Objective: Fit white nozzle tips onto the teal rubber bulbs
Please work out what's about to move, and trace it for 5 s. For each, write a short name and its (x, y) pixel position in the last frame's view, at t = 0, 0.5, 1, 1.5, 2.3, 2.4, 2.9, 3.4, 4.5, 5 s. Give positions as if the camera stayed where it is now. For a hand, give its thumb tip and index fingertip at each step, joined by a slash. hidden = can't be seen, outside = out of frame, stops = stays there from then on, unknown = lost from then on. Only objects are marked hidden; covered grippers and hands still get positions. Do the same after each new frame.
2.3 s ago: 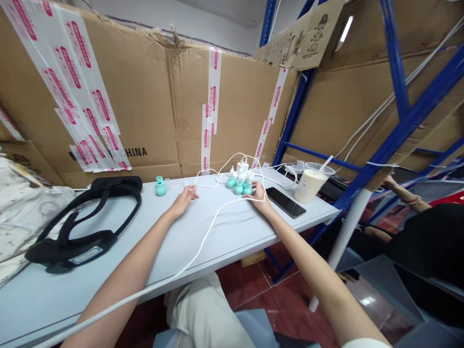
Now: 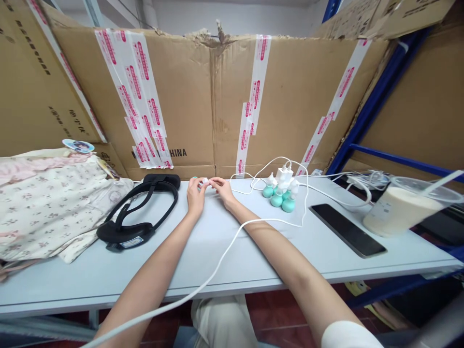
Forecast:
left hand: (207, 182)/(207, 181) (205, 180)/(203, 179) (208, 182)/(207, 176) (182, 179)/(185, 177) (188, 181)/(191, 180) (188, 181)/(192, 180) (188, 180)/(192, 179) (190, 180)/(193, 180) stops
right hand: (209, 179)/(209, 181) (212, 184)/(210, 182) (216, 181)/(213, 181) (224, 188)/(223, 189) (211, 191)/(211, 192) (211, 190)/(211, 189) (207, 185)/(208, 185) (205, 186)/(200, 183) (211, 188)/(210, 187) (210, 199)/(204, 199)

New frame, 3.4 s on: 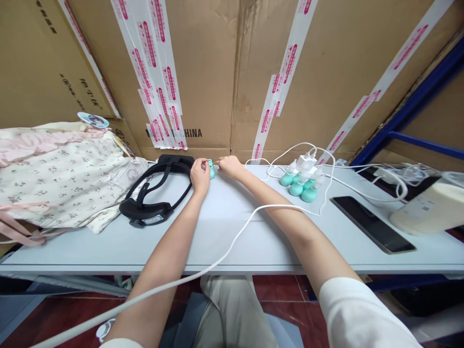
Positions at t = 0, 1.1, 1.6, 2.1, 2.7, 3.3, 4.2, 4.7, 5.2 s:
white nozzle tip: hidden hidden (220, 182) (250, 183) (253, 175) (247, 179) stops
left hand: (206, 163)/(210, 162) (213, 164)/(216, 163) (210, 164)/(213, 163) (241, 184)/(248, 178) (242, 178)/(239, 172) (249, 184)/(247, 178) (248, 178)/(248, 182) (247, 181)/(247, 181) (244, 178)/(246, 181)
right hand: (220, 169)/(215, 166) (227, 172)/(226, 171) (226, 184)/(219, 183) (249, 188)/(244, 183) (254, 173)/(253, 172) (248, 176)/(246, 178) (245, 183)/(242, 180) stops

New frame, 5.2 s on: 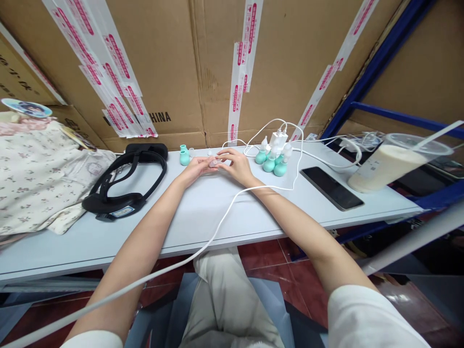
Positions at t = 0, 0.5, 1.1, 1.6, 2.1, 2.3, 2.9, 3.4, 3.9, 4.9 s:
left hand: (215, 159)/(220, 162) (217, 164)/(218, 164) (214, 163)/(216, 159) (202, 150)/(205, 149) (208, 153)/(209, 154) (215, 165)/(213, 161) (215, 163)/(213, 162) (217, 170)/(217, 168) (217, 171)/(218, 169) (217, 166)/(218, 165)
right hand: (216, 164)/(215, 160) (214, 167)/(213, 164) (213, 171)/(212, 155) (213, 160)/(214, 150) (212, 158)/(214, 156) (217, 158)/(218, 156) (217, 159)/(222, 161) (218, 165)/(225, 164) (218, 170)/(224, 167) (219, 161)/(222, 161)

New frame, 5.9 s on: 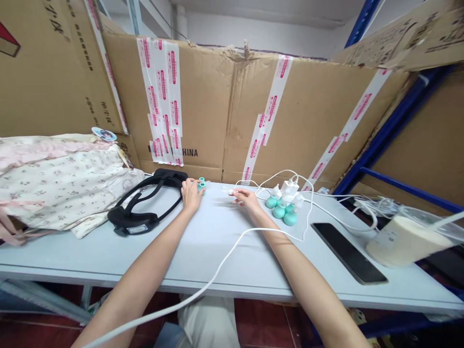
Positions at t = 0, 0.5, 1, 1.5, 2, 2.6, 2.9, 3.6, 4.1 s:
teal rubber bulb: (199, 188) (221, 203) (221, 197) (217, 200) (219, 202) (219, 203) (222, 196) (233, 199) (225, 217)
white nozzle tip: (233, 193) (235, 198) (235, 195) (229, 202) (228, 203) (228, 204) (231, 192) (230, 185) (214, 203)
left hand: (203, 188)/(201, 183) (226, 204)/(227, 198) (228, 201)/(223, 196) (227, 205)/(221, 199) (228, 207)/(222, 203) (228, 209)/(222, 204) (230, 195)/(227, 191) (214, 180)/(224, 177) (216, 176)/(227, 185)
right hand: (232, 191)/(231, 191) (235, 193)/(236, 195) (232, 194)/(235, 194) (227, 204)/(228, 203) (228, 207)/(229, 201) (227, 207)/(226, 202) (231, 196)/(233, 182) (228, 202)/(230, 201) (224, 221)/(223, 218)

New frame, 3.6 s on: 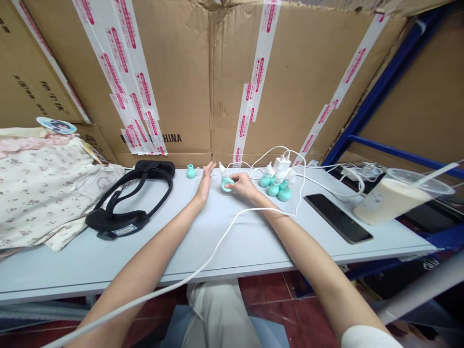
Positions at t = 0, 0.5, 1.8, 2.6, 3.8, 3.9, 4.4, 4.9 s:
teal rubber bulb: (227, 184) (220, 203) (222, 203) (230, 182) (250, 184) (250, 184) (255, 185) (258, 185)
white nozzle tip: (222, 169) (207, 191) (207, 193) (236, 167) (253, 173) (253, 173) hidden hidden
left hand: (204, 166)/(215, 161) (205, 161)/(218, 170) (203, 161)/(213, 168) (199, 162)/(206, 164) (210, 174)/(212, 178) (211, 175)/(212, 178) (212, 176)/(213, 179) (213, 178)/(214, 181)
right hand: (222, 187)/(224, 186) (220, 208)/(219, 205) (220, 207)/(219, 203) (229, 181)/(228, 171) (251, 166)/(254, 169) (252, 165)/(255, 169) (257, 162)/(260, 166) (260, 163)/(265, 167)

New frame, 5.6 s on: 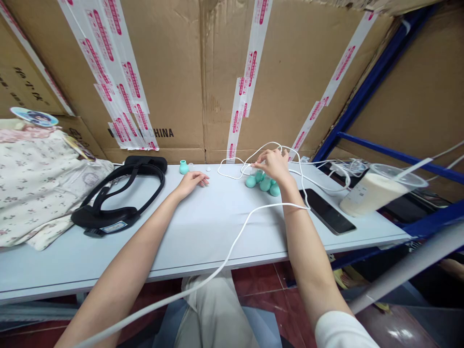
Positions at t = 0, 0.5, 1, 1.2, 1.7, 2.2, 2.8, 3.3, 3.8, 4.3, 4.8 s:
white nozzle tip: hidden hidden hidden hidden hidden (201, 170) (192, 166) (211, 181) (214, 175) (213, 176) (211, 177)
left hand: (206, 176)/(208, 179) (201, 170)/(204, 174) (181, 163)/(180, 158) (184, 165)/(184, 161) (184, 168)/(187, 166) (180, 168)/(186, 167) (184, 166)/(186, 163) (215, 183)/(215, 181) (215, 175)/(212, 176) stops
right hand: (250, 161)/(258, 167) (255, 153)/(254, 157) (206, 168)/(208, 166) (208, 166)/(208, 167) (204, 169)/(203, 165) (199, 169)/(199, 169) (194, 169)/(194, 170) (217, 176)/(216, 177) (217, 173)/(217, 174) (217, 175)/(215, 176) (216, 177)/(214, 175)

